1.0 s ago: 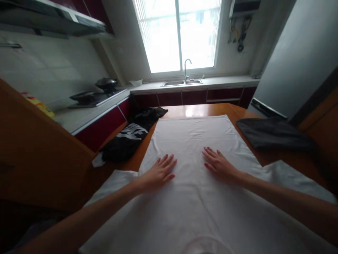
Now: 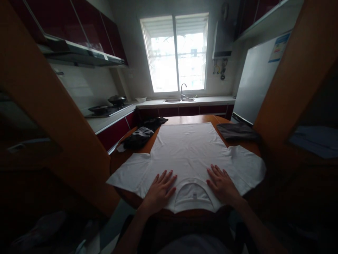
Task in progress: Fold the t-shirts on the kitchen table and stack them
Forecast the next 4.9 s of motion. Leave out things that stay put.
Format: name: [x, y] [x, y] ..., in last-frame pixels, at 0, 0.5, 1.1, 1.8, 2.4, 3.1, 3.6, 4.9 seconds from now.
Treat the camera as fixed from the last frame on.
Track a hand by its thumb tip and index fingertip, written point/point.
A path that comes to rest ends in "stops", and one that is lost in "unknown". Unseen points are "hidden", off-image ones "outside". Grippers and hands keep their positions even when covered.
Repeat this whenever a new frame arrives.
left hand: [175, 189]/[177, 177] [174, 187]/[175, 176] [144, 178]/[147, 173] [119, 180]/[116, 177] [144, 160]/[148, 150] [151, 180]/[154, 168] [140, 192]/[142, 192] [157, 159]/[157, 154]
right hand: [208, 181]/[207, 170] [209, 180]/[208, 170] [211, 182]/[210, 172] [211, 182]/[210, 172] [211, 182]/[209, 173] [211, 180]/[209, 172] [181, 176]/[173, 170] [178, 168]/[175, 168]

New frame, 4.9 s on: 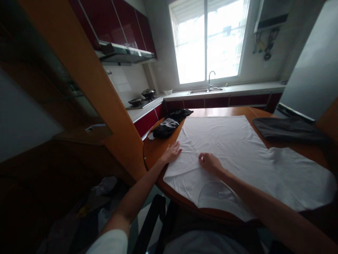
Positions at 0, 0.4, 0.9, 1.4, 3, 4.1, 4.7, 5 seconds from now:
white t-shirt: [219, 152] [217, 149] [217, 149] [217, 149] [217, 149] [217, 146] [213, 147] [212, 148]
left hand: [181, 148]/[181, 143] [184, 160]/[185, 151] [177, 170]/[180, 159] [186, 152]/[186, 145] [191, 139]/[190, 135] stops
right hand: [202, 160]/[199, 160] [197, 159]/[194, 151] [197, 162]/[194, 154] [196, 161]/[194, 154] [244, 140]/[238, 137] [294, 133]/[296, 136] [265, 138]/[261, 139] [255, 140]/[256, 145]

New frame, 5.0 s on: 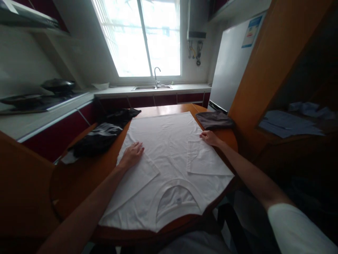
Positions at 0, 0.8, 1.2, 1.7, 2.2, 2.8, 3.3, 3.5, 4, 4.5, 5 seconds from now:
left hand: [142, 147]/[142, 143] [186, 145]/[184, 144] [190, 136]/[189, 136] [190, 164]/[197, 161] [185, 161]/[188, 164] [174, 145]/[178, 146] [152, 152]/[155, 149] [153, 151]/[154, 148] [154, 152]/[155, 148] [154, 152]/[155, 148] [150, 149]/[153, 147]
right hand: [200, 135]/[201, 139] [202, 132]/[204, 139] [203, 130]/[204, 138] [201, 133]/[203, 137] [219, 170]/[213, 164] [198, 149]/[197, 141] [199, 143]/[201, 137] [204, 139]/[206, 132] [195, 164]/[195, 154] [199, 150]/[201, 145] [195, 143]/[194, 139]

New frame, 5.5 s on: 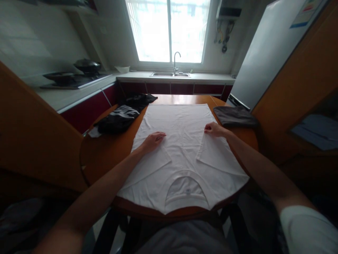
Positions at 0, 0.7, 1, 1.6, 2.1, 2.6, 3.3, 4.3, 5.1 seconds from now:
left hand: [164, 138]/[167, 137] [166, 138]/[167, 137] [166, 138]/[167, 137] [166, 139]/[167, 138] [165, 139]/[167, 138] [173, 154]/[174, 143] [180, 182]/[184, 166] [176, 172]/[181, 166] [160, 161]/[165, 154]
right hand: [205, 132]/[206, 133] [221, 147]/[216, 141] [221, 154]/[218, 142] [220, 140]/[221, 134] [210, 140]/[210, 134] [212, 140]/[210, 133] [210, 139]/[211, 132] [221, 132]/[221, 127] [222, 133]/[220, 130]

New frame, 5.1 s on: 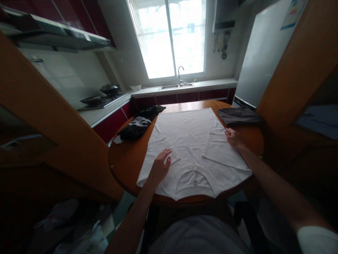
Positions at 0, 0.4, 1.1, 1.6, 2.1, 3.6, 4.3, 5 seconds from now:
white t-shirt: [189, 144] [189, 144] [189, 144] [189, 144] [189, 144] [188, 142] [187, 134] [187, 135]
left hand: [170, 158]/[174, 152] [175, 167]/[177, 157] [158, 168]/[158, 158] [153, 192]/[159, 177] [139, 186]/[154, 177] [144, 148]/[144, 148] [152, 131]/[150, 132] [155, 134]/[154, 133]
right hand: [226, 132]/[224, 129] [224, 133]/[225, 128] [215, 155]/[213, 146] [227, 176]/[221, 164] [236, 184]/[227, 174] [231, 134]/[230, 134] [217, 123]/[218, 123] [218, 129]/[218, 130]

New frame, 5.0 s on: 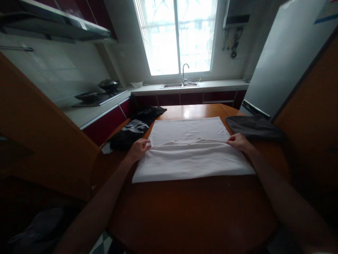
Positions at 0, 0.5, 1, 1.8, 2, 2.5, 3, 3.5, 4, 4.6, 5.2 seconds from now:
left hand: [152, 145]/[151, 143] [186, 150]/[184, 143] [191, 155]/[191, 146] [175, 152]/[175, 146] [180, 152]/[178, 146] [179, 152]/[177, 144] [180, 153]/[180, 146] [169, 150]/[168, 143] [191, 163]/[193, 152] [152, 167]/[152, 157] [140, 186]/[145, 175]
right hand: [227, 142]/[228, 143] [191, 152]/[192, 143] [192, 154]/[191, 145] [200, 149]/[202, 143] [197, 151]/[200, 144] [198, 149]/[203, 142] [196, 150]/[198, 142] [217, 146]/[220, 139] [193, 163]/[191, 152] [231, 161]/[231, 152] [239, 167]/[235, 156]

